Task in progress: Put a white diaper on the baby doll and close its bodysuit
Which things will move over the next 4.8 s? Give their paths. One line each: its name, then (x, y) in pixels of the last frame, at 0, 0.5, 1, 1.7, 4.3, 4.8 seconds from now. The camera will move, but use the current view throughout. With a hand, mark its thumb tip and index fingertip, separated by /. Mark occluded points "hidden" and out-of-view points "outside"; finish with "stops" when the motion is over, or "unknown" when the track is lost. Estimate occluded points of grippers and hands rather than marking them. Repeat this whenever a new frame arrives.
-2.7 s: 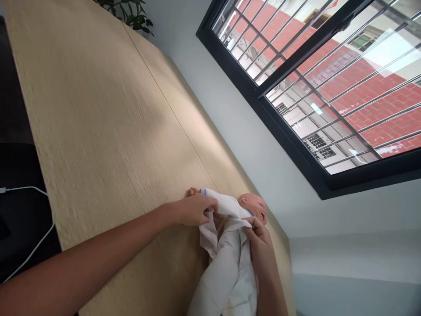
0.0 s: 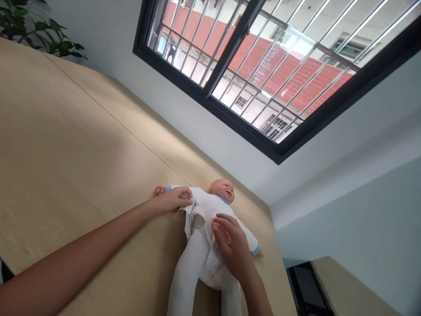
white diaper: (212, 250) (213, 256) (214, 257) (218, 256) (220, 261) (210, 258)
left hand: (194, 203)/(190, 200) (195, 205)/(192, 199) (205, 211)/(201, 207) (211, 224)/(211, 220) (213, 258)/(208, 232) (202, 243)/(195, 227)
right hand: (217, 230)/(212, 222) (198, 225)/(192, 223) (201, 224)/(192, 225) (253, 244)/(249, 244) (244, 261)/(243, 258) (234, 262)/(237, 262)

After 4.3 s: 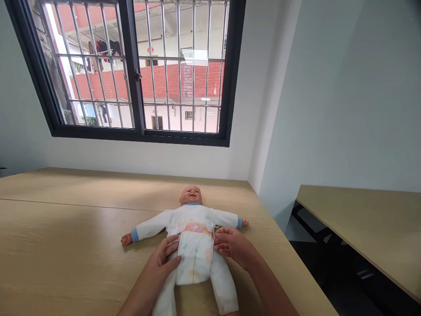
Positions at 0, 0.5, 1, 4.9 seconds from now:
white diaper: (195, 252) (189, 255) (183, 259) hidden
left hand: (182, 253)/(179, 237) (175, 249)/(168, 242) (164, 238)/(163, 242) outside
right hand: (215, 237)/(217, 236) (208, 244)/(214, 243) (205, 241)/(210, 245) unknown

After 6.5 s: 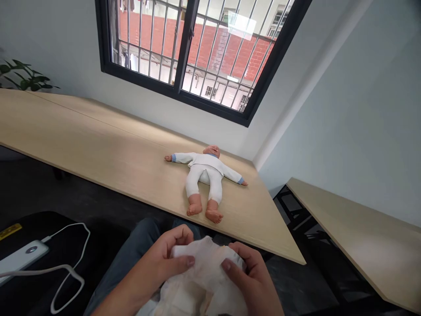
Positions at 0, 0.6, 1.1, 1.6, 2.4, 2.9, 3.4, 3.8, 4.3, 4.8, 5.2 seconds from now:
white diaper: (203, 281) (205, 272) (208, 263) (199, 264) (202, 269) (201, 270) (200, 272) (163, 255) (187, 249) (204, 250) (203, 252)
left hand: (198, 257)/(189, 252) (190, 231)/(187, 223) (188, 215)/(186, 215) (185, 207)/(184, 211) (182, 230)/(193, 227) (180, 236)/(185, 243) (181, 228)/(186, 225) (186, 209)/(184, 215) (196, 205)/(196, 204) (195, 206)/(204, 199) (190, 203)/(202, 197)
right hand: (224, 259)/(224, 252) (234, 243)/(229, 244) (239, 231)/(236, 245) (232, 240)/(231, 244) (231, 247)/(229, 242) (234, 247)/(232, 245) (233, 250)/(232, 246) (225, 243)/(223, 245) (202, 248)/(217, 218) (232, 243)/(222, 245) (245, 239)/(233, 237)

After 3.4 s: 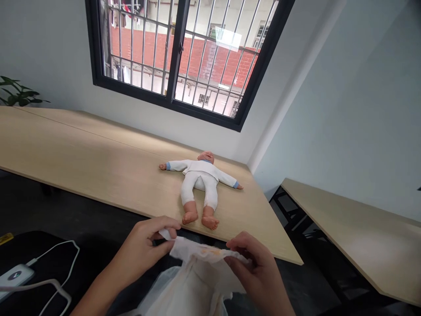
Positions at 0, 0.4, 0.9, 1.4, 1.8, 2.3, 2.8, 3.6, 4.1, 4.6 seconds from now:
white diaper: (196, 281) (157, 267) (182, 258) (200, 258) (199, 260) (205, 260) (209, 253) (223, 262) (225, 263) (226, 264)
left hand: (176, 237)/(181, 233) (180, 217)/(178, 223) (189, 213)/(190, 211) (189, 213)/(199, 206) (184, 210)/(196, 204) (174, 205)/(168, 202) (189, 202)/(186, 201) (191, 208)/(212, 204) (191, 224)/(202, 222) (203, 216)/(205, 223)
right hand: (228, 255)/(227, 251) (221, 249)/(219, 251) (197, 256)/(212, 224) (227, 248)/(218, 251) (240, 243)/(229, 242) (265, 242)/(256, 241) (259, 224)/(258, 237) (249, 218)/(246, 226) stops

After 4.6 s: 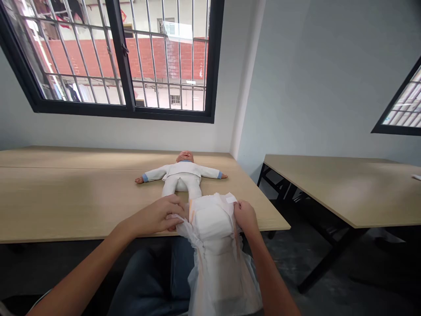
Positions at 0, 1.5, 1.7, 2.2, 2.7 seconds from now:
left hand: (182, 218)/(187, 223) (179, 226)/(189, 235) (184, 230)/(188, 235) (203, 217)/(200, 216) (198, 211)/(193, 208)

